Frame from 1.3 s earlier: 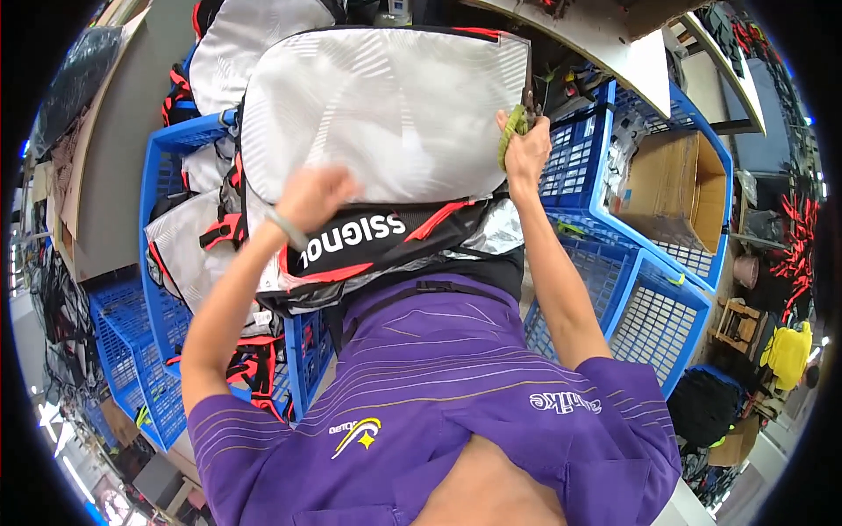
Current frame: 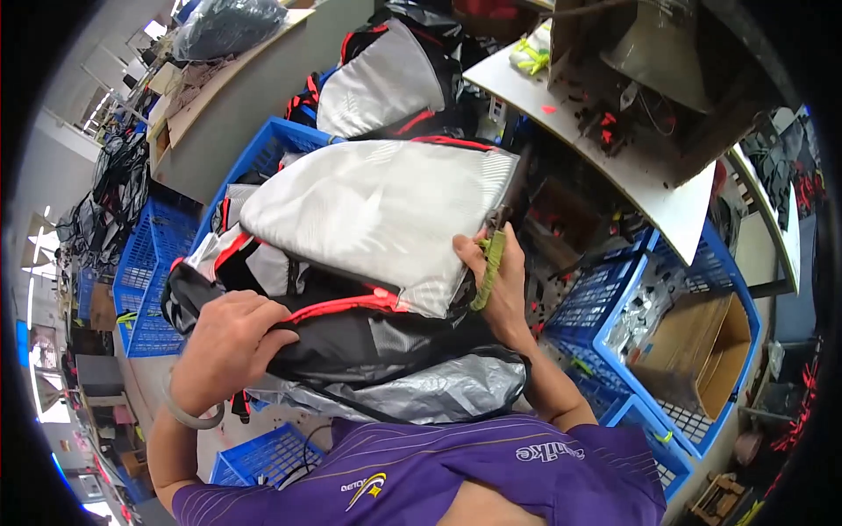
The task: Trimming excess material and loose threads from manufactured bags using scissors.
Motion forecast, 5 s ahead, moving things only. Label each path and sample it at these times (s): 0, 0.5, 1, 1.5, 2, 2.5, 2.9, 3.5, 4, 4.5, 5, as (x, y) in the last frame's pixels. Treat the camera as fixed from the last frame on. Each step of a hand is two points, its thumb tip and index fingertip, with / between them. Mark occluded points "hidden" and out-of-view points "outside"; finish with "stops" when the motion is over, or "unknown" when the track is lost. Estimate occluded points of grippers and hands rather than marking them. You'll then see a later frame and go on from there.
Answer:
white and black bag with red trim and silver lining: (368, 283) (348, 330) (391, 256) (382, 222) (357, 195) (371, 195) (372, 195) (346, 201) (346, 211) (341, 211) (342, 236)
scissors with green-wrapped handle: (492, 243) (542, 229) (508, 162) (485, 92) (396, 79) (408, 74) (433, 79) (386, 102) (375, 124) (374, 134) (411, 134)
left hand: (290, 323)/(280, 316) (202, 219)/(195, 220) (351, 215)/(341, 212) (331, 187)/(319, 191) (319, 170)/(304, 174) (342, 171)/(328, 176) (340, 176)/(327, 179) (342, 175)/(327, 176) (334, 188)/(339, 187) (328, 188)/(336, 190) (303, 254)/(299, 250)
right hand: (463, 244)/(482, 250) (441, 266)/(495, 219) (456, 173)/(472, 166) (455, 115)/(478, 90) (377, 118)/(394, 94) (395, 104)/(407, 80) (451, 93)/(434, 53) (403, 122)/(390, 81) (397, 137)/(374, 96) (391, 155)/(380, 109) (411, 164)/(425, 127)

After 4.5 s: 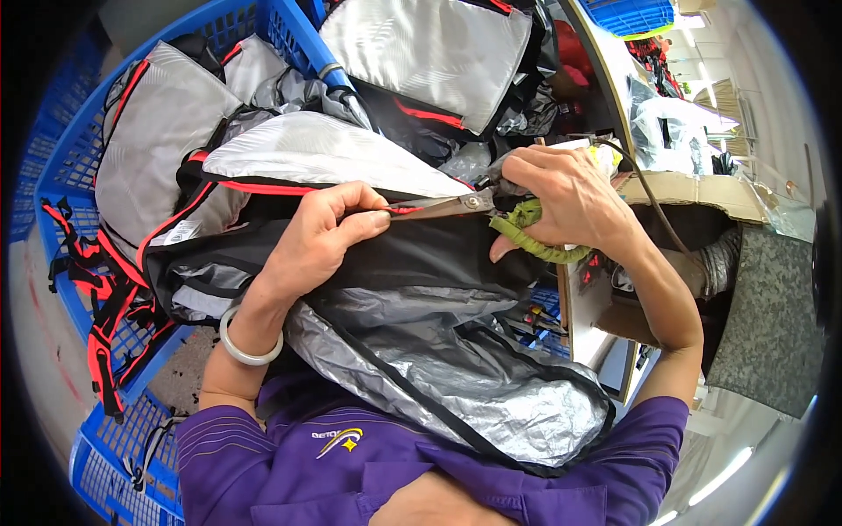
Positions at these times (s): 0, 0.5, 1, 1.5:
white and black bag with red trim and silver lining: (388, 270) (354, 283) (339, 360) (312, 330)
scissors with green-wrapped handle: (493, 204) (511, 222) (356, 275) (396, 253)
left hand: (382, 219)/(385, 222) (268, 266)/(253, 244) (287, 327)/(283, 308) (266, 305)/(230, 307)
right hand: (499, 253)/(527, 188) (489, 254)/(528, 228) (334, 341)/(352, 279) (365, 317)/(395, 236)

